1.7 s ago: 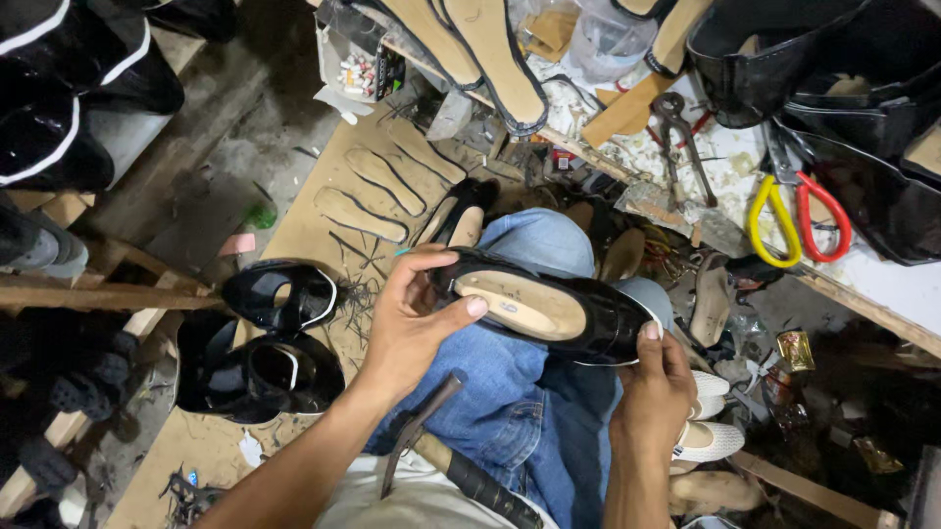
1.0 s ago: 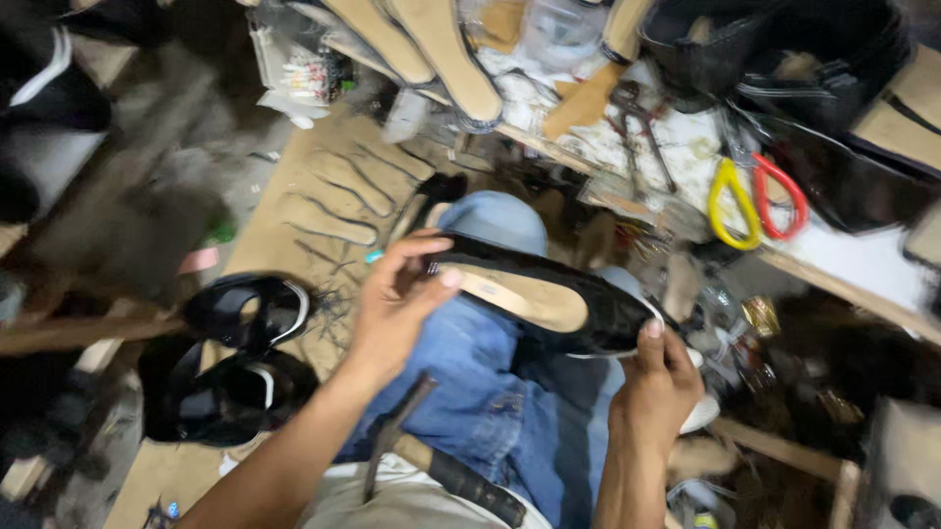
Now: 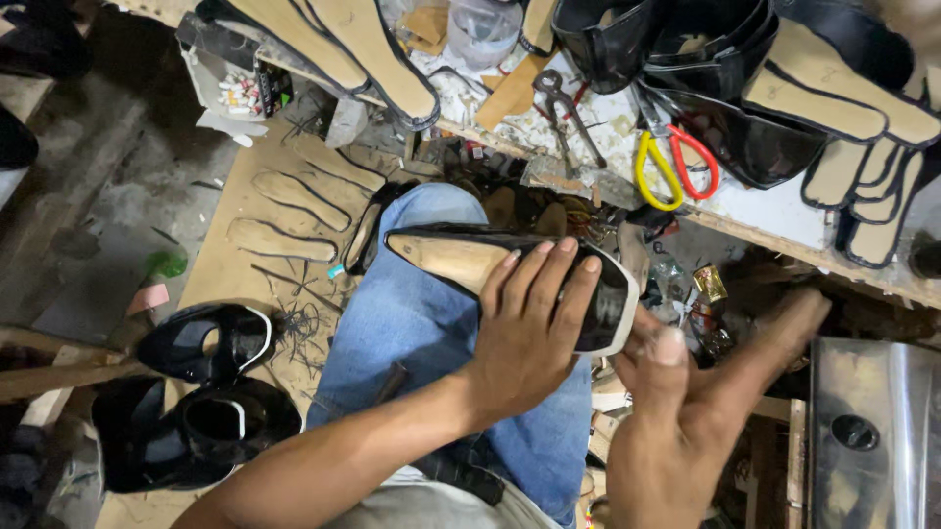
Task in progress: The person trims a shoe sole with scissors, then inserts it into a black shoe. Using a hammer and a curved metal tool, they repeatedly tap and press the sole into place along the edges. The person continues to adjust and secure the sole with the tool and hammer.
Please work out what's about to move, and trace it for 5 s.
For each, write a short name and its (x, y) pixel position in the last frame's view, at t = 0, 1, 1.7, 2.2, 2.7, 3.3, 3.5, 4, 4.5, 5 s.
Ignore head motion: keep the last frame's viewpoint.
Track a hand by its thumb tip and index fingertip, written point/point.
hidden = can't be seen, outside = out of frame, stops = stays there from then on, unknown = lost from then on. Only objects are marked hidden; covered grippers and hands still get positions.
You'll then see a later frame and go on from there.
black shoe on a wooden last: (512, 276) (422, 177) (442, 149) (517, 219) (514, 325) (505, 315) (510, 296) (486, 284) (508, 320) (506, 337)
metal pincers: (562, 115) (552, 103) (688, 136) (592, 276) (645, 406) (629, 372) (590, 332) (568, 318) (663, 432) (624, 425)
left hand: (579, 321)/(588, 261) (418, 121)/(432, 107) (447, 70)/(459, 63) (530, 213)/(534, 156) (560, 377)/(601, 330) (550, 355)/(585, 305) (546, 323)/(561, 263) (494, 326)/(522, 252) (538, 367)/(579, 313) (527, 400)/(591, 355)
right hand: (650, 323)/(710, 291) (550, 111)/(566, 99) (675, 140)/(692, 140) (591, 275)/(552, 265) (650, 449)/(671, 464) (619, 403)/(649, 414) (574, 360)/(590, 337) (613, 397)/(618, 357) (640, 476)/(626, 445) (607, 465)/(637, 478)

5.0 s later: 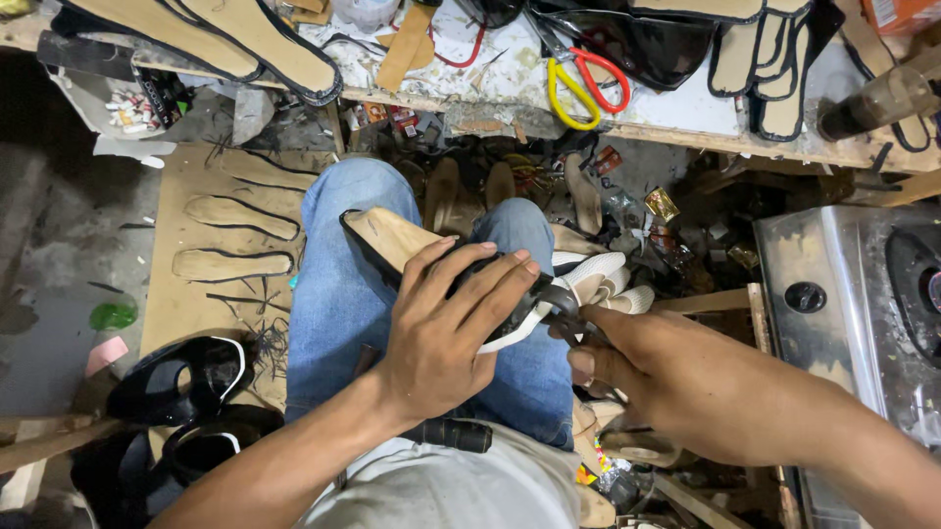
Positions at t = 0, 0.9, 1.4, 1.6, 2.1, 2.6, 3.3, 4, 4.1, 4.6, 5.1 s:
black shoe on a wooden last: (448, 272) (415, 238) (402, 227) (384, 234) (392, 237) (408, 237) (359, 238) (360, 239) (364, 244) (376, 202) (349, 150)
metal pincers: (576, 323) (487, 269) (462, 257) (436, 257) (473, 266) (487, 265) (408, 251) (379, 262) (392, 285) (534, 106) (536, 64)
left hand: (486, 328)/(528, 264) (445, 272)/(455, 205) (415, 269)/(422, 180) (398, 261)/(407, 180) (397, 266)/(418, 193) (426, 279)/(455, 201) (381, 292)/(360, 164) (348, 220)/(380, 191) (354, 227)/(374, 187) (360, 156)/(343, 125) (317, 78)/(305, 54)
right hand: (568, 364)/(602, 371) (485, 292)/(498, 267) (469, 284)/(482, 257) (451, 280)/(466, 251) (506, 299)/(498, 262) (495, 300)/(532, 293) (430, 277)/(441, 250) (412, 284)/(417, 255) (464, 304)/(442, 270) (532, 128)/(551, 94) (447, 247)/(443, 224)

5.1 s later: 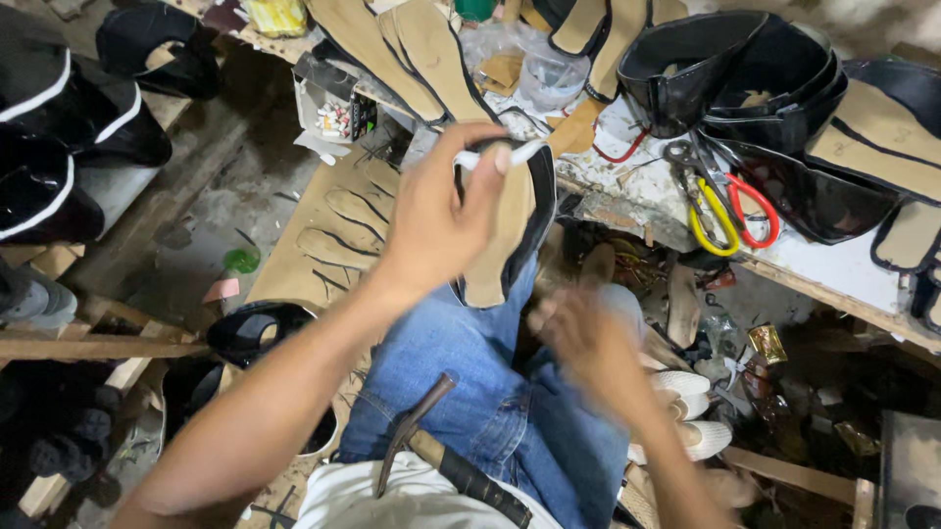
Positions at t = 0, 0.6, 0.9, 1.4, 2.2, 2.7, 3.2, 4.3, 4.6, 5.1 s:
black shoe on a wooden last: (504, 217) (537, 266) (534, 269) (525, 256) (516, 262) (509, 255) (476, 349) (509, 414) (518, 426) (522, 272)
hammer with black-wrapped handle: (447, 464) (662, 402) (652, 336) (635, 382) (654, 423) (563, 366) (459, 469) stops
left hand: (504, 156)/(501, 133) (540, 246)/(553, 206) (533, 265)/(552, 216) (524, 260)/(540, 188) (516, 269)/(525, 199) (508, 263)/(510, 191) (446, 280)/(487, 230) (462, 351)/(489, 364) (478, 358)/(486, 382) (531, 347)/(573, 329)
right hand: (547, 320)/(549, 297) (617, 400)/(590, 416) (625, 329)/(618, 329) (584, 337)/(585, 311) (581, 319)/(595, 298) (531, 358)/(542, 348) (576, 403)/(538, 370) (586, 392)/(556, 377) (580, 394)/(557, 371) (586, 281)/(587, 293)

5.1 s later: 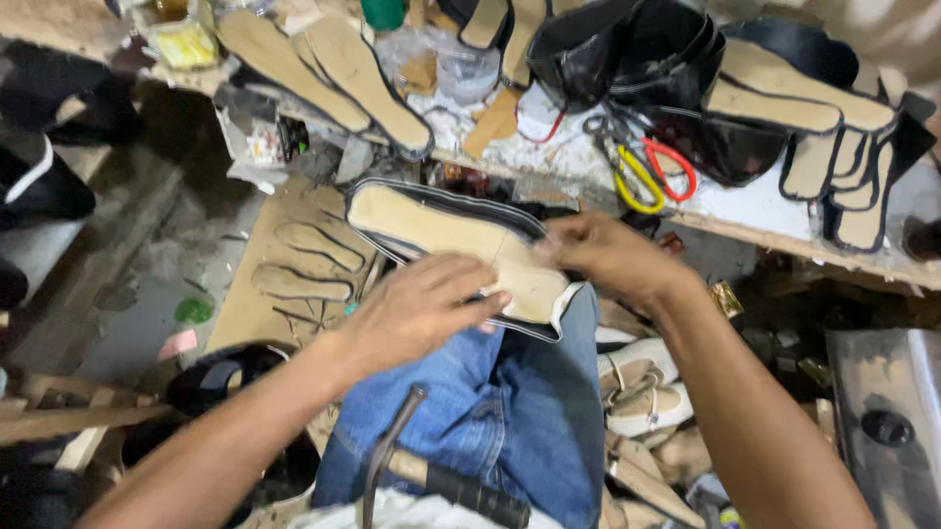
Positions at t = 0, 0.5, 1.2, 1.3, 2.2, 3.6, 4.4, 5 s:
black shoe on a wooden last: (463, 253) (444, 294) (423, 274) (420, 276) (447, 266) (408, 238) (454, 243) (445, 259)
metal pincers: (610, 151) (610, 151) (625, 125) (655, 118) (474, 244) (468, 276) (466, 292) (432, 295)
left hand: (482, 319)/(515, 293) (451, 329)/(471, 272) (427, 260)/(408, 224) (427, 259)/(407, 222) (451, 271)/(431, 225) (390, 288)/(362, 210) (409, 299)/(417, 234) (400, 308)/(406, 252)
right hand: (527, 252)/(533, 266) (499, 305)/(484, 268) (630, 132)/(646, 137) (646, 131)/(663, 139) (479, 268)/(496, 272) (446, 298)/(454, 305) (467, 311)/(482, 314) (451, 325)/(454, 308)

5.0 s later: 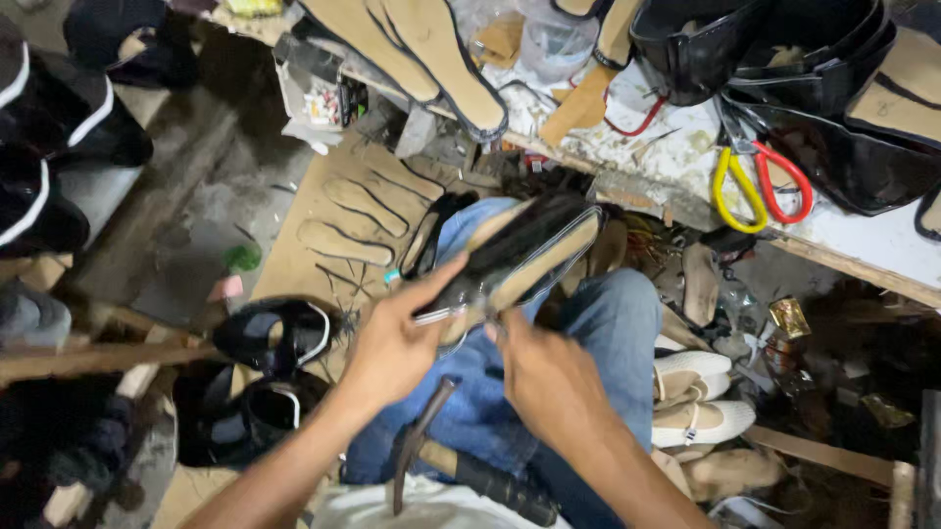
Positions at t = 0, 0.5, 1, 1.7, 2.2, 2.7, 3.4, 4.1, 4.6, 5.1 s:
black shoe on a wooden last: (507, 264) (509, 270) (518, 267) (511, 268) (527, 276) (501, 261) (573, 256) (557, 292) (499, 289) (484, 271)
metal pincers: (493, 312) (492, 319) (506, 319) (514, 303) (534, 303) (670, 106) (680, 114) stops
left hand: (452, 310)/(466, 251) (462, 321)/(477, 260) (475, 297)/(486, 248) (492, 283)/(489, 229) (486, 310)/(492, 241) (445, 316)/(445, 251) (485, 196)/(539, 222) (508, 242)/(528, 236) (463, 272)/(475, 217) (483, 268)/(455, 217)
right hand: (502, 332)/(507, 312) (497, 339)/(499, 309) (499, 340)/(511, 350) (529, 333)/(535, 321) (544, 312)/(559, 302) (654, 128)/(687, 97) (580, 385)/(631, 336) (566, 399)/(629, 325) (642, 352)/(590, 323) (581, 369)/(573, 321)

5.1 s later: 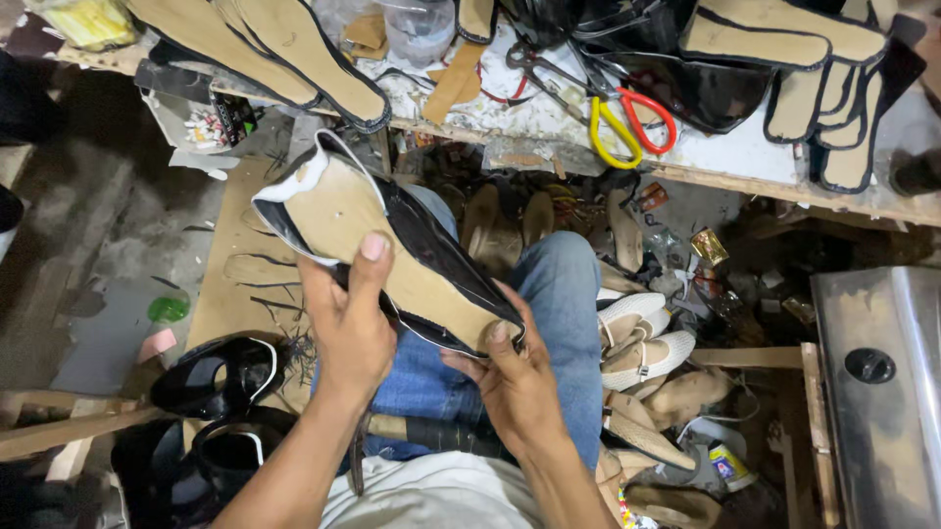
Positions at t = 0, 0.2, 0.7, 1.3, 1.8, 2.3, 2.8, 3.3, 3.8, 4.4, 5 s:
black shoe on a wooden last: (385, 250) (392, 256) (455, 303) (547, 272) outside outside outside outside (902, 368) (383, 263) (388, 244)
metal pincers: (547, 76) (547, 76) (547, 76) (547, 76) (547, 76) (547, 76) (547, 76) (547, 76) (547, 76) (540, 68) (574, 44)
left hand: (374, 244)/(342, 204) (392, 264)/(352, 221) (426, 244)/(436, 203) (474, 225)/(511, 228) (443, 233)/(459, 236) (445, 241)/(460, 244) (447, 240)/(462, 243) (454, 246)/(469, 246) (517, 280)/(523, 260) (405, 226)/(390, 163) (402, 199)/(379, 168)
right hand: (497, 321)/(490, 283) (498, 314)/(492, 279) (551, 343)/(486, 336) (576, 373)/(614, 338) outside outside outside unknown

